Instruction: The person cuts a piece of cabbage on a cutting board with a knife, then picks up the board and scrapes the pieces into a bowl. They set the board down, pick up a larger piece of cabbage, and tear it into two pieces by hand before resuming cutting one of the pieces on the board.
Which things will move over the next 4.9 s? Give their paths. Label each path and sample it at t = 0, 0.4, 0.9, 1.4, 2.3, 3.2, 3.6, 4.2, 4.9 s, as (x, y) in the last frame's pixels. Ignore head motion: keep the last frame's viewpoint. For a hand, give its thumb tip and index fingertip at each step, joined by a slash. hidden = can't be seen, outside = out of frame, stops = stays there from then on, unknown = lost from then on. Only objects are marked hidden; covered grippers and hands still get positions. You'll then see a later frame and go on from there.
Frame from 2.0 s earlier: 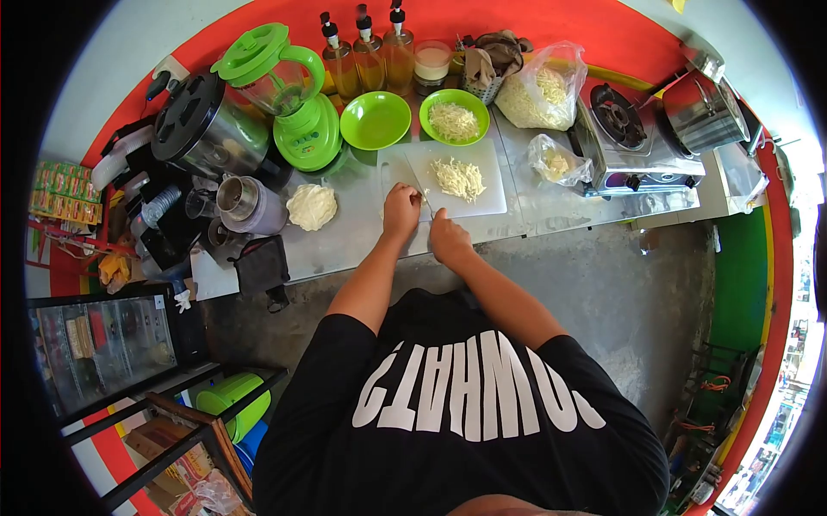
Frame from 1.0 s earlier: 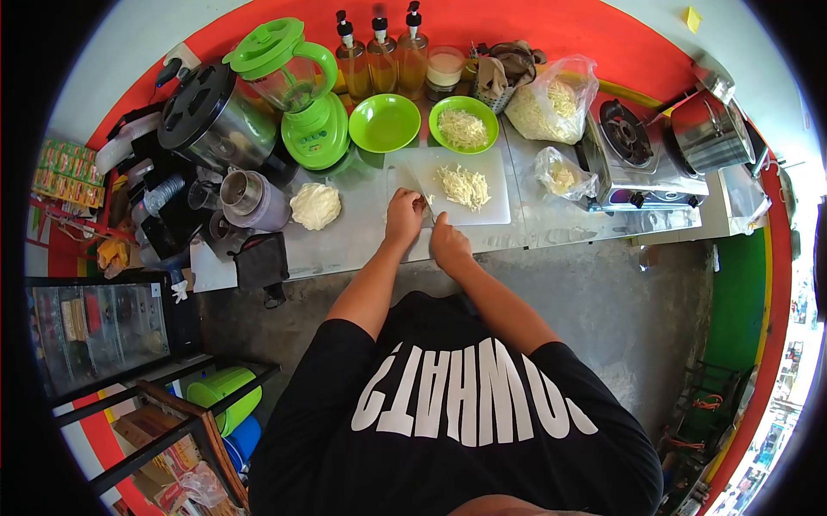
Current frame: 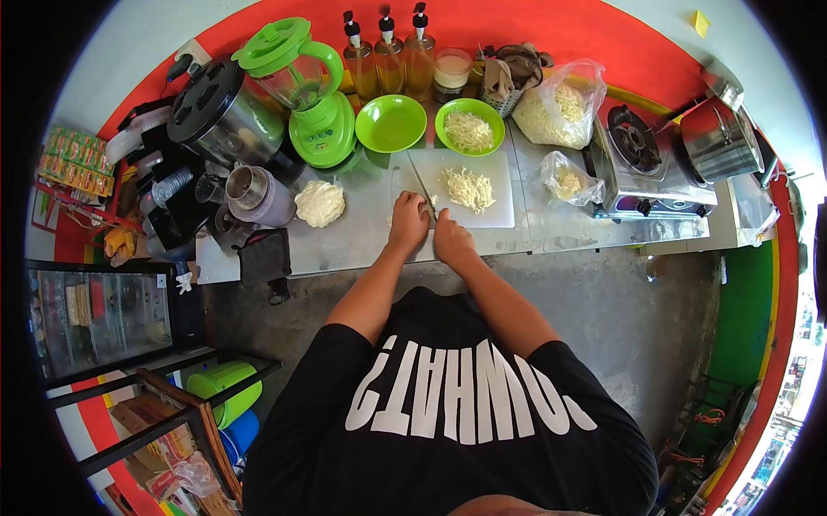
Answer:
kitchen knife: (426, 195) (441, 199) (435, 209) (431, 205) (431, 212) (428, 207) (427, 207) (425, 207) (421, 201)
right hand: (443, 231)/(447, 222) (460, 235)/(464, 227) (455, 245)/(459, 235) (453, 243)/(456, 234) (448, 246)/(451, 237) (444, 242)/(449, 230) (443, 241)/(448, 230) (441, 241)/(446, 232) (437, 236)/(442, 225)

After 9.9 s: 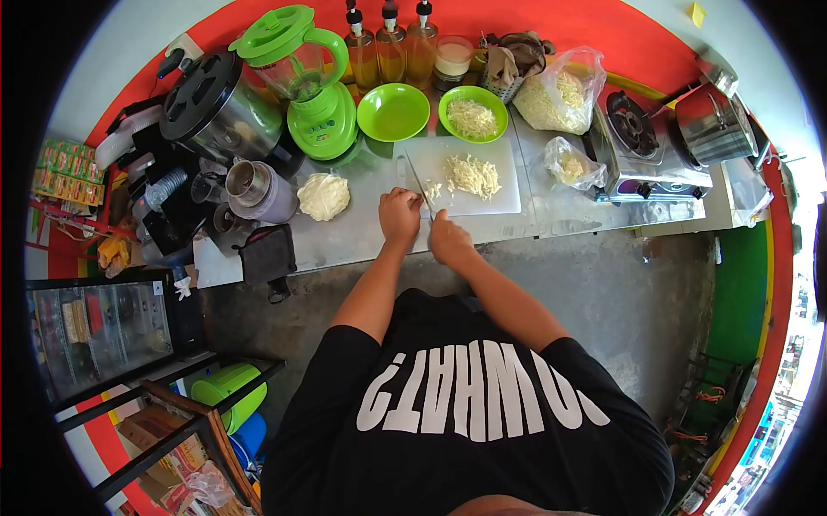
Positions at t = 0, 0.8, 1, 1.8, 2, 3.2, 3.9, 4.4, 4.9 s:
kitchen knife: (425, 199) (437, 198) (433, 194) (439, 193) (444, 196) stops
small cabbage piece: (417, 201) (422, 200) (423, 201) (418, 197) (419, 199) (438, 195) stops
left hand: (420, 200)/(417, 198) (422, 202)/(424, 192) (424, 201)/(425, 193) (418, 202)/(417, 190) (417, 205)/(418, 193) (442, 223)/(443, 198) unknown
right hand: (439, 234)/(445, 223) (463, 242)/(465, 224) (454, 233)/(459, 217) (459, 226)/(468, 218) (463, 229)/(471, 221) (458, 230)/(469, 227) (464, 226)/(468, 219) (463, 232)/(468, 226) (457, 231)/(465, 225)

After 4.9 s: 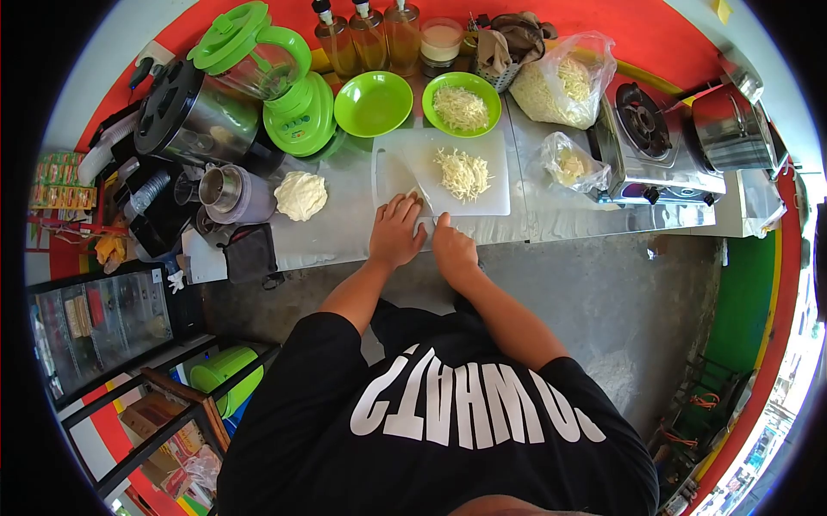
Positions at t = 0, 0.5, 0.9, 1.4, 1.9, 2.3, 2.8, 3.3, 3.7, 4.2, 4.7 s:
right hand: (438, 234)/(448, 227) (436, 229)/(447, 219) (438, 233)/(445, 220) (437, 233)/(444, 221) (433, 238)/(443, 227) (427, 234)/(440, 223) (427, 238)/(438, 228) (417, 222)/(434, 219) (422, 229)/(435, 222) (425, 231)/(434, 218) (425, 241)/(436, 229)

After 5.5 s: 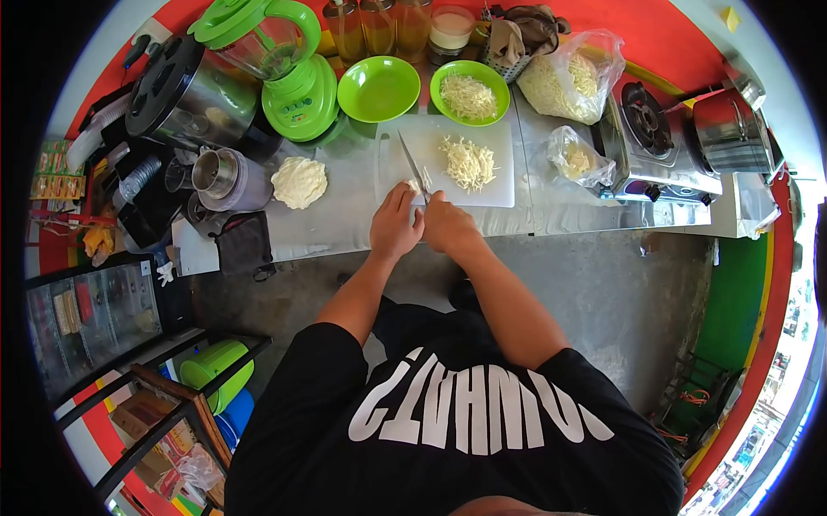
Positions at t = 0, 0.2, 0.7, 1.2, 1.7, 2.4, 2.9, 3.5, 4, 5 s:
kitchen knife: (417, 175) (416, 172) (415, 174) (416, 180) (417, 192) (416, 181) (413, 182) (411, 171) (413, 182) (407, 170)
left hand: (416, 210)/(414, 195) (417, 210)/(415, 194) (411, 207)/(413, 193) (407, 202)/(412, 193) (406, 199)/(409, 190) (402, 217)/(409, 197) stops

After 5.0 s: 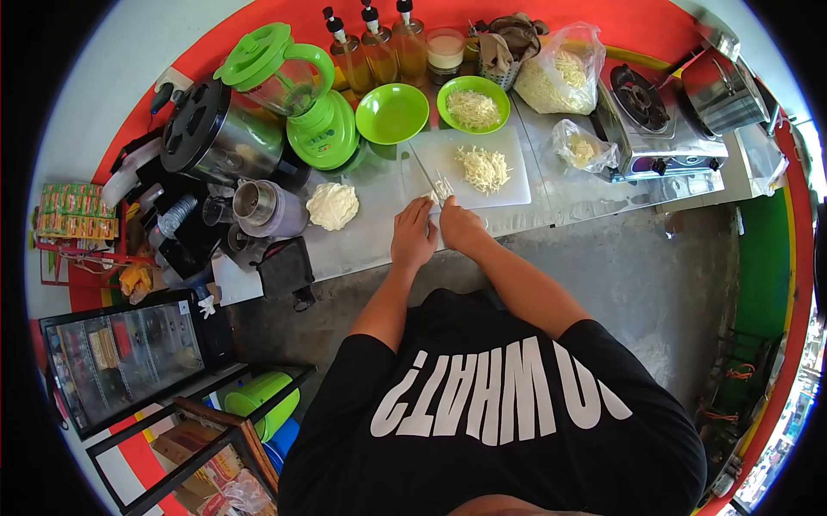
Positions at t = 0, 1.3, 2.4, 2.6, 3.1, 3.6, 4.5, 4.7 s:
kitchen knife: (429, 182) (429, 191) (427, 186) (461, 178) (433, 191) stops
right hand: (444, 227)/(455, 209) (444, 235)/(454, 217) (450, 226)/(454, 211) (477, 222)/(482, 213) (448, 224)/(461, 221) (458, 233)/(462, 216) (455, 229)/(457, 210) (456, 239)/(459, 218)

